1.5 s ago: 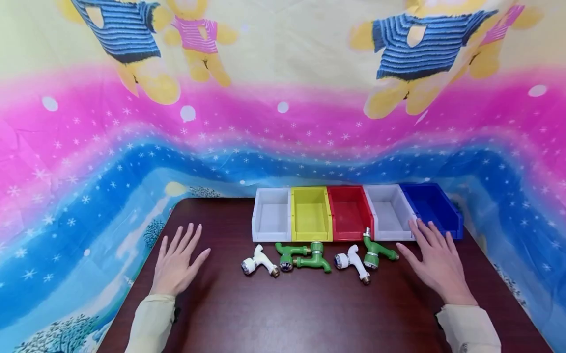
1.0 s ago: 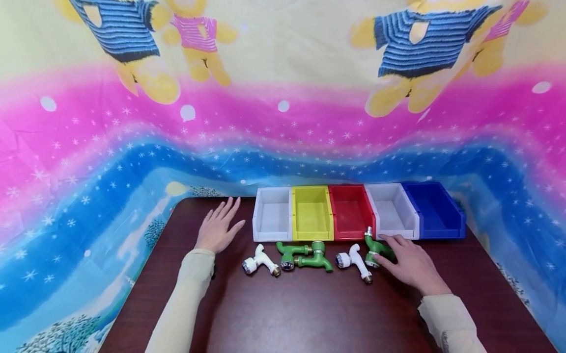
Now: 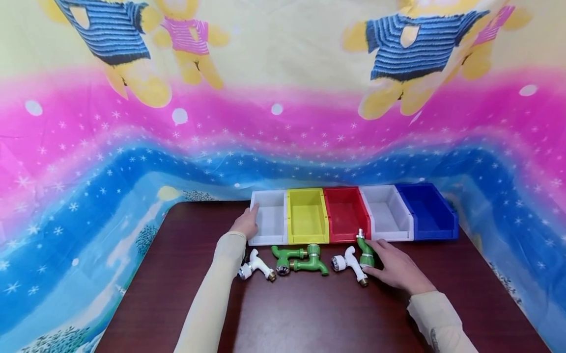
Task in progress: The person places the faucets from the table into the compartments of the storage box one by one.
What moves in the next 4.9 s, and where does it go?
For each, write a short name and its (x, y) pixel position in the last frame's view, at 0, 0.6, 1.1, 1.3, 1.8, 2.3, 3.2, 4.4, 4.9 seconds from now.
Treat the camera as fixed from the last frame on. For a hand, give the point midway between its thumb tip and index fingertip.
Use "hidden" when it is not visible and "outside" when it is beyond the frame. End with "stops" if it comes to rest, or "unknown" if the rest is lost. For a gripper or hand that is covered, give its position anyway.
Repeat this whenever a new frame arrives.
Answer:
green plastic faucet: (365, 251) (366, 248) (375, 232) (381, 224) (397, 208) (408, 200) (421, 192) (423, 199) (422, 201)
right hand: (367, 257) (367, 254) (376, 237) (383, 230) (399, 213) (410, 205) (424, 195) (429, 198) (428, 202)

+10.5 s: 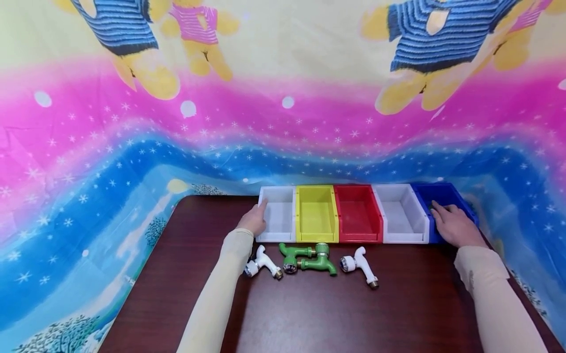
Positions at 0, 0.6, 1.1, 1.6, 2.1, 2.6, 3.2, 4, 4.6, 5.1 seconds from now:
white plastic faucet: (360, 263) (360, 263) (360, 263) (354, 262) (354, 264) (353, 264) (355, 254) (368, 231) (383, 215) (390, 209)
right hand: (437, 205) (399, 200) (354, 244) (348, 265) (351, 268) (352, 269) (353, 255) (368, 233) (383, 216) (391, 209)

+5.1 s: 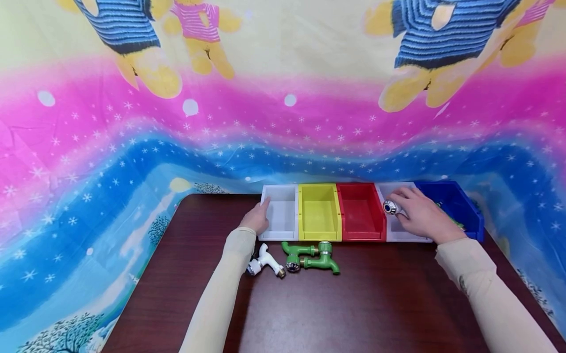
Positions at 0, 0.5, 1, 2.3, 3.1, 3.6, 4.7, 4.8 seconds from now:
white plastic faucet: (394, 208) (398, 205) (398, 207) (396, 215) (395, 220) stops
right hand: (395, 207) (399, 206) (397, 207) (395, 214) stops

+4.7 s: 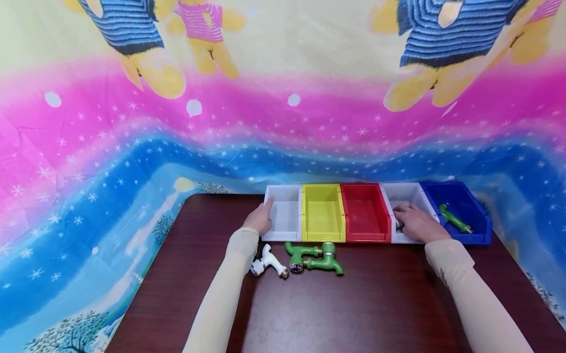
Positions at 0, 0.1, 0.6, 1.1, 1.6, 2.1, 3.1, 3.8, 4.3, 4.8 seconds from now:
green plastic faucet: (328, 261) (328, 261) (328, 261) (328, 261) (328, 261) (328, 261) (330, 264) (328, 265) (324, 255) (333, 237)
right hand: (399, 219) (400, 219) (401, 218) (402, 217) (399, 198) (347, 216) (331, 259) (335, 263) (328, 255) (333, 240)

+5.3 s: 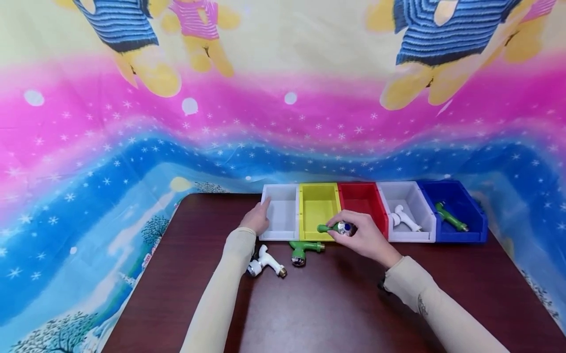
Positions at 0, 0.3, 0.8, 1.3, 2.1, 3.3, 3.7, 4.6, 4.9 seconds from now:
green plastic faucet: (336, 228) (338, 223) (342, 212) (347, 207) (349, 207) (357, 203) (359, 203) (358, 207) (358, 210)
right hand: (332, 231) (334, 226) (341, 215) (345, 204) (350, 210) (361, 204) (363, 204) (363, 209) (362, 210)

